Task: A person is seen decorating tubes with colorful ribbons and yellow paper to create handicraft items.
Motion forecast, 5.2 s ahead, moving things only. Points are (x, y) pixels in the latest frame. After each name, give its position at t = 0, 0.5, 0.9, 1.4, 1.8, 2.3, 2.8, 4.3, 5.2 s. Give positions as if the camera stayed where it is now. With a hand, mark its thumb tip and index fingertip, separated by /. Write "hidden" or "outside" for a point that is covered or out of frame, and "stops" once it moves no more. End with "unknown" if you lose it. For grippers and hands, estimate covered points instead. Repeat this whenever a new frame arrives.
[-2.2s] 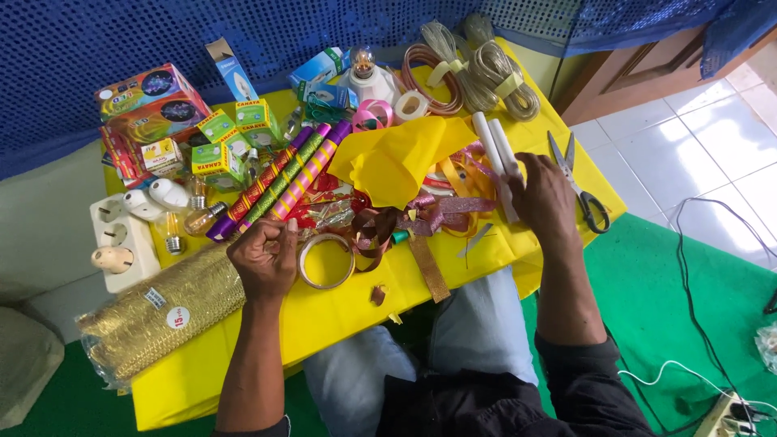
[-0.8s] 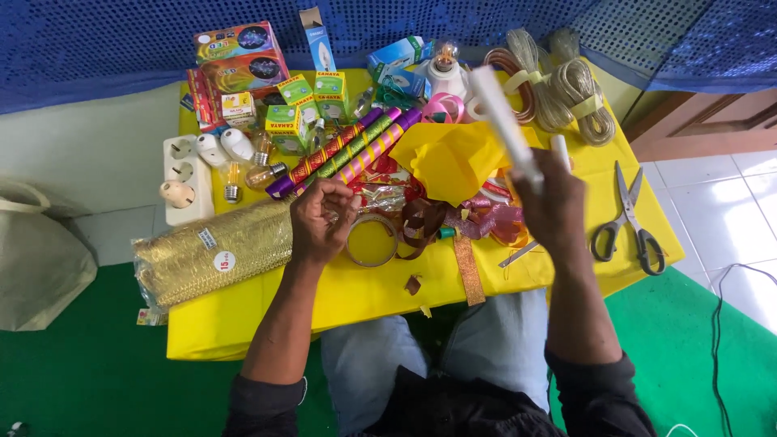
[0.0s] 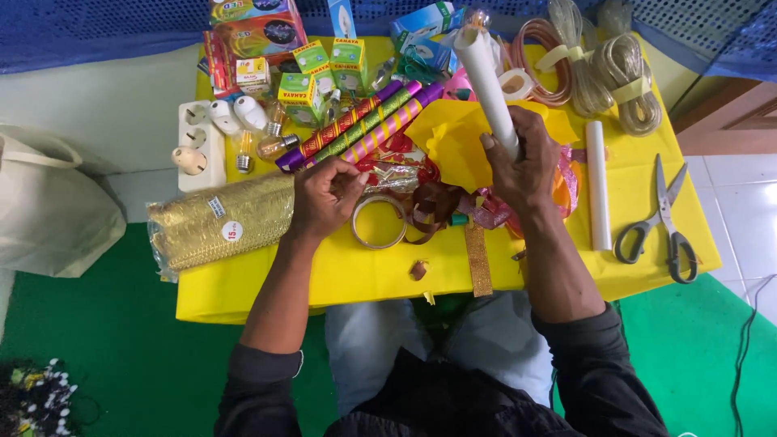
white tube: (490, 97) (497, 99) (435, 128) (423, 192) (419, 208) (420, 212) (423, 217) (416, 214) (437, 216)
roll of yellow tape: (379, 221) (375, 222) (373, 219) (335, 213) (342, 208) (372, 196) (385, 200) (399, 193) (414, 190)
left hand: (364, 177)/(357, 177) (352, 207)/(356, 199) (347, 198)/(349, 201) (318, 190)/(314, 180) (322, 186)/(318, 174) (348, 177)/(345, 168) (363, 196)/(358, 190) (358, 195)/(373, 180) (376, 215)/(374, 192)
right hand: (488, 132)/(504, 112) (494, 134)/(509, 113) (459, 157)/(460, 138) (445, 202)/(443, 188) (438, 219)/(439, 203) (419, 223)/(419, 200) (410, 223)/(405, 207) (427, 196)/(421, 173) (444, 183)/(436, 159)

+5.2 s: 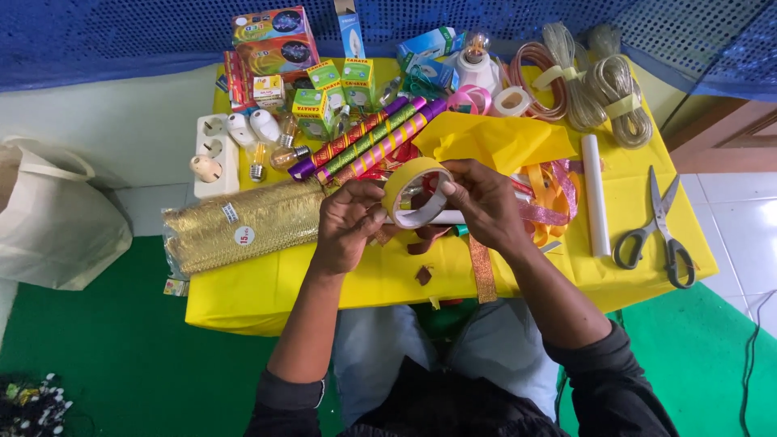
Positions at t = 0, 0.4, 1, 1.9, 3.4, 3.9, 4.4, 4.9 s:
white tube: (439, 217) (435, 218) (434, 217) (449, 220) hidden hidden (442, 222) (418, 225)
roll of yellow tape: (418, 193) (417, 181) (417, 183) (432, 208) (440, 192) (440, 197) (416, 193) (376, 276)
left hand: (382, 217)/(379, 195) (403, 221)/(383, 161) (392, 200)/(389, 167) (426, 222)/(427, 191) (432, 181)/(438, 157) (431, 174)/(427, 190) (423, 205)/(385, 148) (398, 277)/(387, 240)
right hand: (446, 186)/(438, 164) (459, 175)/(442, 154) (450, 188)/(447, 159) (447, 184)/(437, 172) (447, 169)/(446, 170) (445, 170)/(445, 172) (440, 172)/(433, 172) (439, 234)/(424, 221)

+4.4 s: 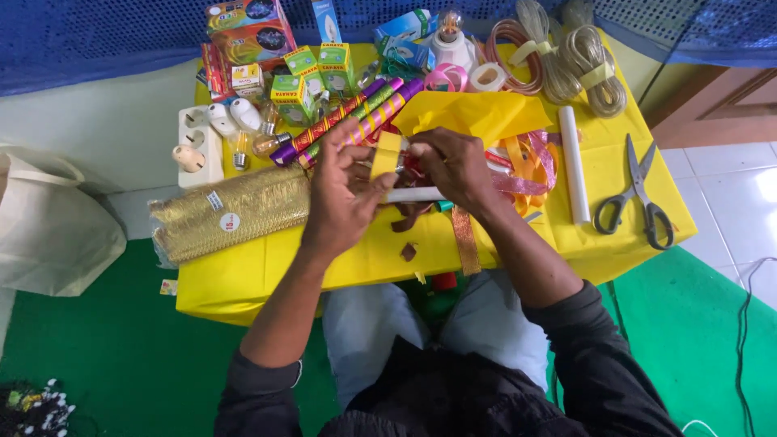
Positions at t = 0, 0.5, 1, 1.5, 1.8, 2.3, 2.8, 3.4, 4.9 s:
white tube: (420, 194) (399, 201) (410, 161) (404, 201) (375, 216) (331, 247) (375, 258) (442, 219) (436, 220)
roll of yellow tape: (387, 158) (355, 235) (361, 250) stops
left hand: (397, 173)/(358, 120) (381, 251)/(367, 214) (399, 256)/(381, 230) (410, 202)/(393, 176) (323, 199)/(316, 180) (287, 219)/(289, 199) (352, 224)/(339, 193) (381, 240)/(379, 217) (340, 219)/(346, 228)
right hand: (415, 144)/(409, 146) (420, 209)/(405, 197) (429, 195)/(426, 175) (437, 230)/(431, 210) (443, 245)/(440, 223) (437, 265)/(432, 251) (437, 265)/(427, 250) (442, 252)/(433, 226) (441, 250)/(434, 224)

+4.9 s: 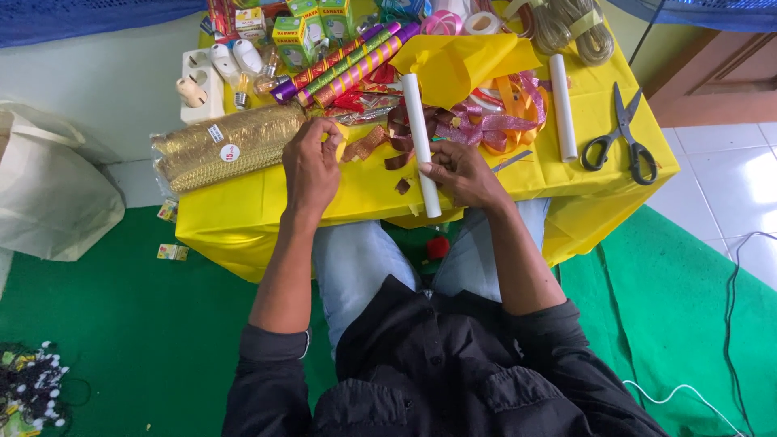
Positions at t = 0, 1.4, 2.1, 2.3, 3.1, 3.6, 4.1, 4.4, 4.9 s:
white tube: (421, 144) (425, 146) (403, 113) (350, 97) (341, 101) stops
long yellow paper strip: (469, 57) (469, 57) (469, 57) (469, 57) (467, 55) (482, 60) (538, 62) (495, 89) (499, 86)
wide yellow paper sheet: (444, 84) (444, 84) (444, 84) (444, 84) (444, 84) (452, 80) (455, 70) (434, 73) (434, 69)
left hand: (333, 129)/(338, 139) (392, 179)/(388, 166) (404, 176)/(402, 158) (369, 163)/(355, 139) (366, 168)/(349, 142) stops
right hand: (425, 170)/(420, 151) (428, 170)/(423, 151) (414, 148)/(413, 124) (455, 117)/(459, 90) (469, 85)/(481, 60) (543, 49)/(540, 32) (567, 43)/(563, 35) (503, 59)/(511, 54) (506, 60)/(517, 51)

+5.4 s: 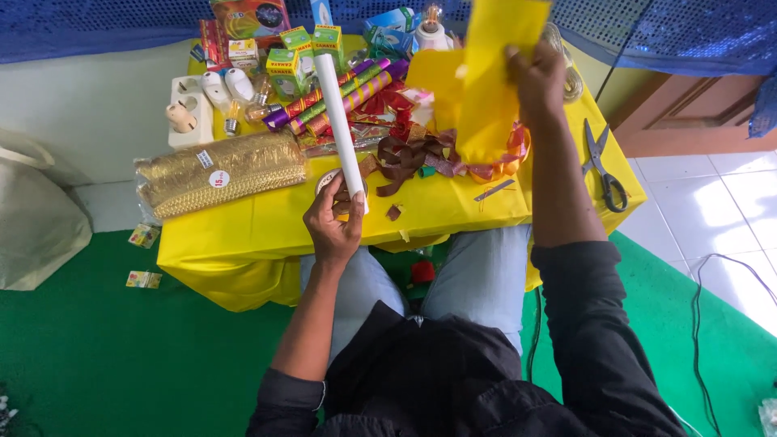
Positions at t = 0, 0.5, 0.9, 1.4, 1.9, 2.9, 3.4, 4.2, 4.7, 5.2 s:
white tube: (344, 134) (340, 134) (343, 134) (342, 133) (335, 132) (328, 131) (322, 132) (323, 118) (349, 119) (364, 153)
long yellow paper strip: (495, 75) (543, 81) (521, 50) (493, 100) (490, 62) (415, 131) (413, 132) (397, 123) (375, 86) (386, 122)
wide yellow paper sheet: (437, 85) (493, 85) (490, 25) (447, 78) (441, 75) (475, 76) stops
left hand: (361, 194)/(346, 171) (358, 195)/(343, 172) (360, 197)/(344, 172) (360, 195)/(345, 172) (356, 196)/(339, 173) (359, 196)/(335, 169) (361, 195)/(332, 165) (361, 176)/(333, 149) (380, 155)/(368, 139) (414, 152)/(390, 150)
right hand: (510, 49)/(507, 47) (569, 62)/(566, 57) (570, 13)/(569, 6) (506, 93)/(510, 81) (515, 41)/(515, 18) (471, 131)/(471, 124) (475, 100)/(486, 92) (453, 96)/(455, 84) (424, 62)/(432, 64) (443, 156)/(444, 151)

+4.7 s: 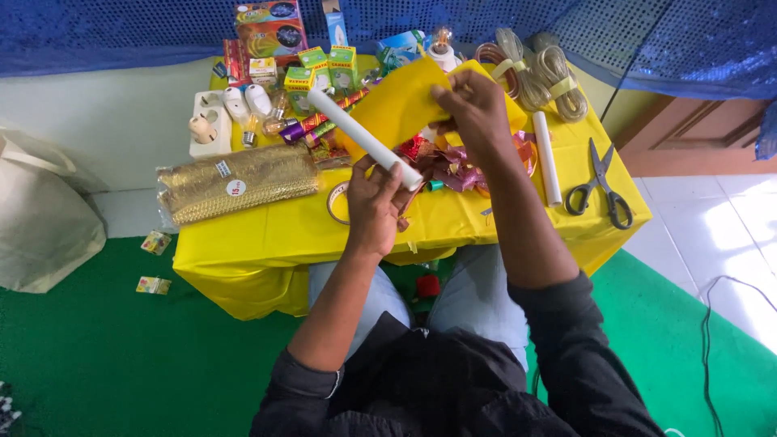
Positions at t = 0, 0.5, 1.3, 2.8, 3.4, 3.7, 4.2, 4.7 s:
white tube: (365, 138) (377, 170) (406, 139) (394, 137) (376, 184) (374, 195) (376, 203) (375, 204)
long yellow paper strip: (391, 109) (399, 142) (414, 148) (380, 134) (368, 184) (366, 196) (368, 205) (368, 205)
left hand: (393, 172)/(382, 157) (424, 171)/(401, 168) (423, 179)/(399, 169) (364, 124)/(348, 98) (369, 189)/(346, 163) (365, 209)/(347, 190) (361, 212)/(352, 198) (357, 214)/(349, 192)
right hand: (437, 89)/(444, 91) (451, 175)/(453, 171) (463, 171)/(458, 169) (437, 192)/(434, 175) (437, 200)/(437, 184) (433, 206)/(434, 187) (434, 203)/(435, 187) (440, 198)/(439, 194)

